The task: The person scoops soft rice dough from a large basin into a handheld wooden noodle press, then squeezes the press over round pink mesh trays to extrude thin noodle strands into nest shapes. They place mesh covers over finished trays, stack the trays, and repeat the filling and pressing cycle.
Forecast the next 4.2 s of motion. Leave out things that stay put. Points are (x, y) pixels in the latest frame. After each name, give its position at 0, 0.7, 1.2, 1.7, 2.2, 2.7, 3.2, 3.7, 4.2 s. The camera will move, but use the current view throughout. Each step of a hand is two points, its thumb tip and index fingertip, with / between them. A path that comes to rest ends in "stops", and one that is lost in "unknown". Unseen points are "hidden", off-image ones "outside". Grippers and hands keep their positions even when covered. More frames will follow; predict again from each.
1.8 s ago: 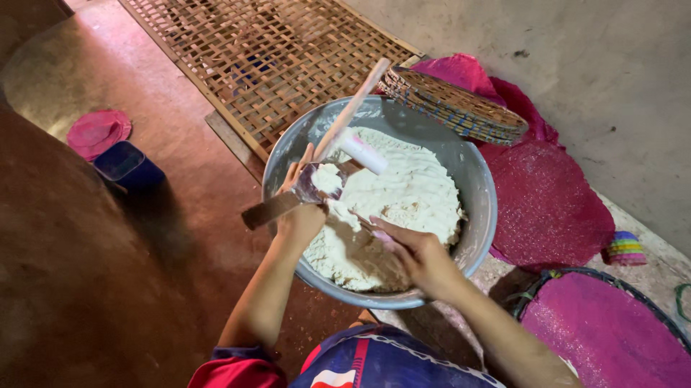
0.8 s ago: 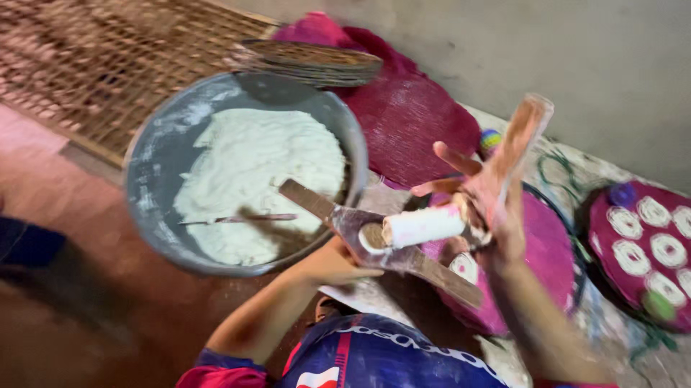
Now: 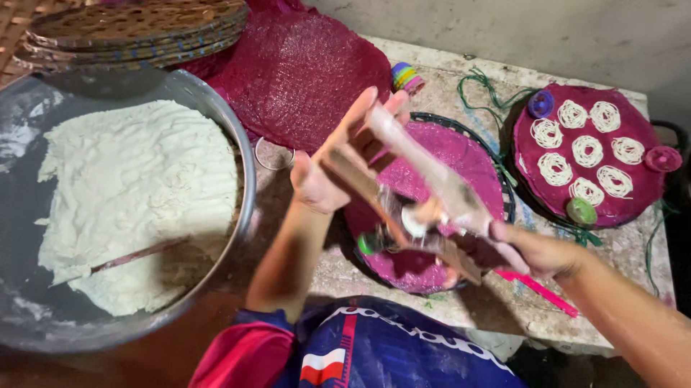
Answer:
wooden noodle press: (430, 213) (414, 174) (420, 163) (426, 155) (428, 172) (423, 129) (428, 123) (439, 114) (462, 132)
left hand: (322, 179)/(382, 119) (329, 108)/(344, 111) (339, 98)/(350, 101) (360, 134)/(383, 151) (337, 100)/(380, 90) (345, 61)/(364, 74) (348, 59)/(365, 71) (387, 88)/(410, 115) (390, 88)/(408, 81)
right hand: (491, 230)/(455, 248) (444, 187)/(446, 225) (446, 176)/(454, 214) (451, 169)/(448, 192) (466, 174)/(442, 206) (452, 139)/(451, 174) (455, 131)/(459, 165) (466, 123)/(462, 150) (492, 146)/(478, 178)

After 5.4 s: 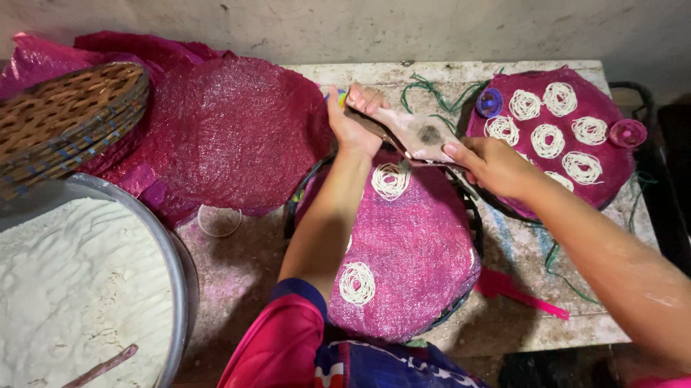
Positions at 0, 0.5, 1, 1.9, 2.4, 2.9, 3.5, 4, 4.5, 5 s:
wooden noodle press: (422, 138) (424, 131) (459, 184) (462, 177) (474, 175) (483, 177) outside outside outside outside
thin knife with reddish handle: (95, 372) (95, 372) (95, 372) (95, 372) (95, 372) (95, 372) (95, 372) (75, 357) (54, 342) outside
left hand: (329, 84)/(352, 100) (365, 117)/(385, 135) (376, 113)/(400, 129) (386, 116)/(401, 133) (424, 146)/(445, 172) (437, 200)/(444, 161) outside outside outside outside
right hand: (449, 149)/(455, 166) (452, 148)/(451, 151) (492, 192)/(494, 226) (492, 188)/(492, 205) (510, 188)/(507, 212) (503, 216)/(503, 214) outside (21, 326)/outside (72, 348)/(67, 340) outside

